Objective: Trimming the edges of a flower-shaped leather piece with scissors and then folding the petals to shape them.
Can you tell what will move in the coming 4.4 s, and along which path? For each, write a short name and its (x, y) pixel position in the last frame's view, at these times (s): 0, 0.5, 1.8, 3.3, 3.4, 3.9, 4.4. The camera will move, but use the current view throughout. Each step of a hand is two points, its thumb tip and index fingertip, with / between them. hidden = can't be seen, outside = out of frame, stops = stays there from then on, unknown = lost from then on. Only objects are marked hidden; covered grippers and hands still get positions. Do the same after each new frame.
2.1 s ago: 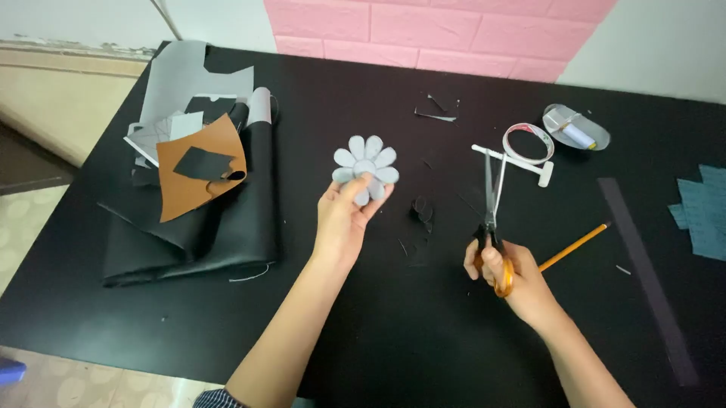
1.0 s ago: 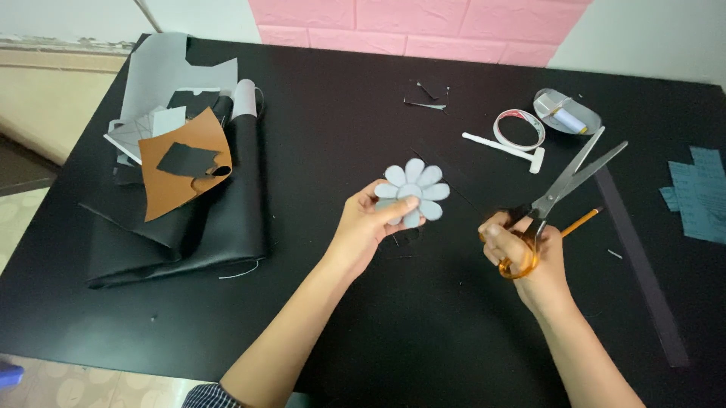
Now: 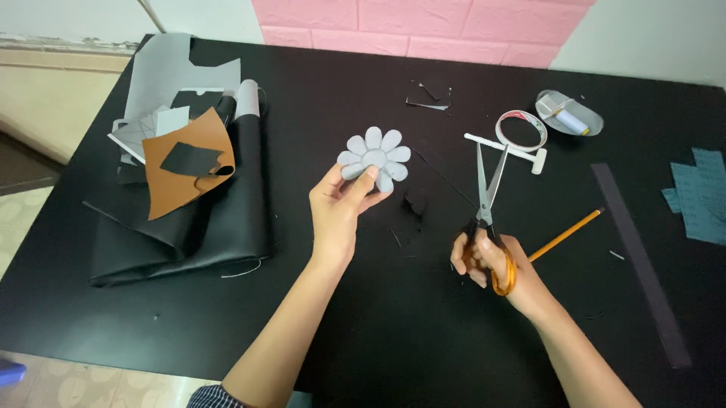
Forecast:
gray flower-shaped leather piece: (374, 159) (364, 158) (422, 227) (405, 174) (405, 176) (395, 176) (398, 178)
orange and black handled scissors: (484, 218) (487, 218) (516, 205) (498, 218) (502, 217) (484, 220) (487, 222)
left hand: (376, 172)/(370, 157) (373, 170)/(364, 160) (405, 199)/(413, 207) (407, 189)/(404, 179) (407, 186)/(405, 179) (404, 185)/(397, 169) (397, 186)/(393, 169)
right hand: (476, 234)/(459, 265) (474, 233)/(458, 262) (500, 218)/(473, 242) (468, 237)/(478, 264) (469, 237)/(480, 262) (463, 239)/(459, 246) (455, 237)/(462, 264)

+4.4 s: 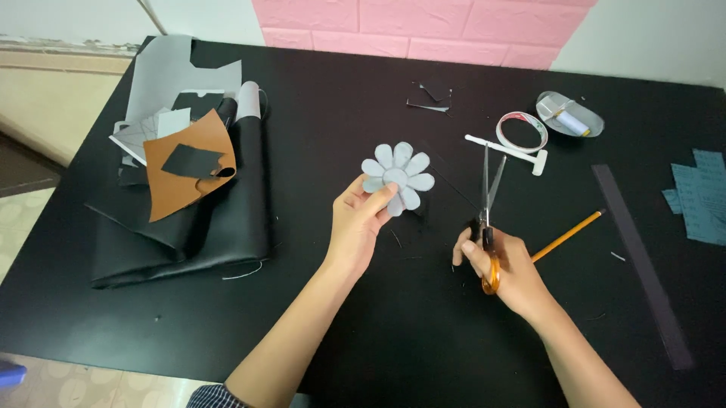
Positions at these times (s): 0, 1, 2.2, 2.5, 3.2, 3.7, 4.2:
gray flower-shaped leather piece: (397, 178) (398, 187) (396, 186) (396, 186) (397, 182) (394, 179) (350, 164)
orange and black handled scissors: (485, 221) (450, 236) (444, 236) (445, 235) (445, 236) (445, 237) (460, 228)
left hand: (396, 185)/(392, 168) (415, 197)/(402, 181) (406, 195)/(396, 175) (406, 195)/(396, 175) (407, 192)/(394, 172) (402, 190)/(393, 168) (356, 168)/(352, 153)
right hand: (454, 237)/(461, 263) (434, 263)/(443, 283) (442, 260)/(453, 286) (444, 261)/(454, 285) (443, 263)/(461, 284) (441, 269)/(459, 286) (457, 254)/(464, 281)

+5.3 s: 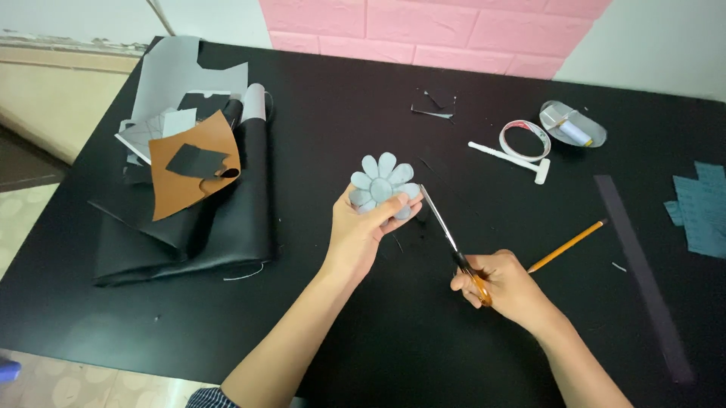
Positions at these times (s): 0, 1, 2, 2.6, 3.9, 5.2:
gray flower-shaped leather piece: (382, 188) (384, 190) (384, 190) (384, 191) (360, 180) (409, 210)
orange and black handled scissors: (455, 249) (456, 251) (459, 252) (454, 251) (573, 242) (477, 238)
left hand: (405, 200)/(387, 167) (410, 204)/(393, 174) (409, 203)/(396, 176) (407, 203)/(394, 177) (374, 179)/(365, 169) (421, 201)/(406, 190)
right hand: (445, 282)/(460, 297) (448, 284)/(459, 299) (449, 287)/(480, 304) (445, 287)/(472, 304) (536, 246)/(503, 249) (457, 259)/(470, 284)

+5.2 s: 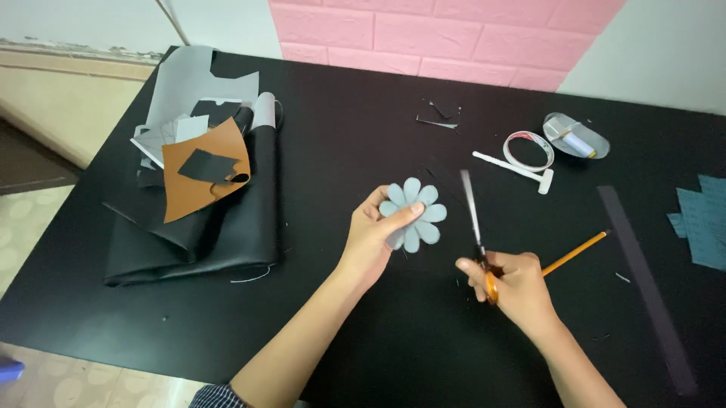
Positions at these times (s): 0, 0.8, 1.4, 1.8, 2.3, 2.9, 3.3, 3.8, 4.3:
gray flower-shaped leather piece: (412, 214) (410, 218) (420, 233) (424, 231) (424, 230) (423, 231) (424, 233) (405, 214) (415, 219)
orange and black handled scissors: (479, 244) (462, 246) (453, 253) (449, 254) (449, 253) (451, 253) (452, 255) (471, 235) (495, 232)
left hand: (424, 206)/(409, 195) (423, 203)/(424, 201) (420, 208)/(420, 207) (427, 205)/(425, 208) (422, 207)/(418, 209) (422, 209)/(417, 211) (424, 210)/(420, 211) (401, 192)/(398, 198) (421, 223)/(403, 193)
right hand: (459, 265)/(472, 289) (451, 266)/(470, 290) (443, 275)/(460, 300) (438, 274)/(460, 304) (439, 274)/(464, 303) (437, 275)/(468, 307) (440, 276)/(464, 304) (454, 252)/(476, 288) (462, 247)/(471, 273)

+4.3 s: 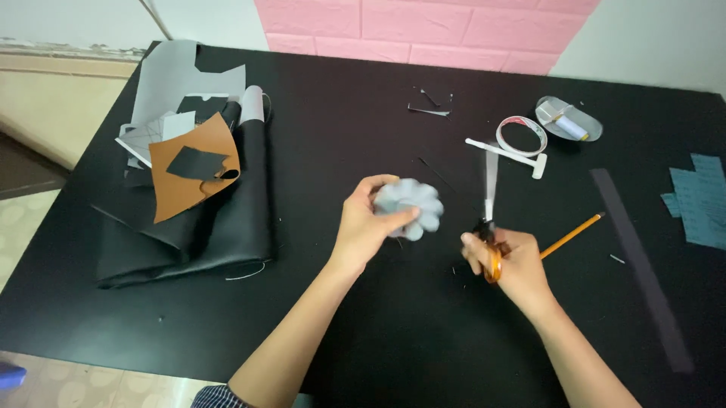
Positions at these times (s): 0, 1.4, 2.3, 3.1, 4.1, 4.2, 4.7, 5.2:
gray flower-shaped leather piece: (408, 209) (427, 186) (440, 198) (437, 196) stops
orange and black handled scissors: (489, 219) (448, 237) stops
left hand: (414, 212)/(396, 182) (424, 208)/(419, 193) (439, 220)/(434, 204) stops
right hand: (457, 235)/(466, 261) (442, 263)/(445, 280) (448, 258)/(446, 278) (447, 259)/(454, 283) (441, 255)/(454, 284) (440, 256)/(453, 285) (440, 257)/(455, 286) (441, 262)/(450, 284)

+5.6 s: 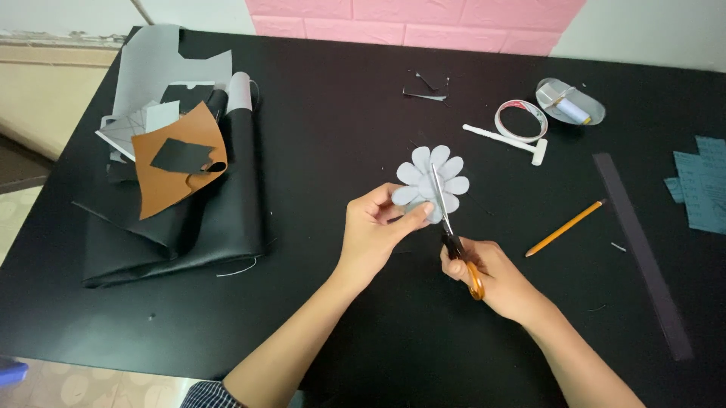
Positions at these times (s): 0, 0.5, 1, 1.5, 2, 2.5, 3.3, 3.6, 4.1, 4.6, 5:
gray flower-shaped leather piece: (431, 185) (429, 184) (429, 184) (400, 162) (386, 156) (426, 182) (431, 191) (430, 192) (427, 190) stops
left hand: (436, 211)/(428, 192) (436, 210)/(427, 194) (432, 208)/(426, 190) (404, 183)/(396, 169) (386, 172)/(383, 161) (432, 206)/(430, 186) (432, 211)/(421, 190) (430, 211)/(414, 187) (426, 209)/(407, 182) stops

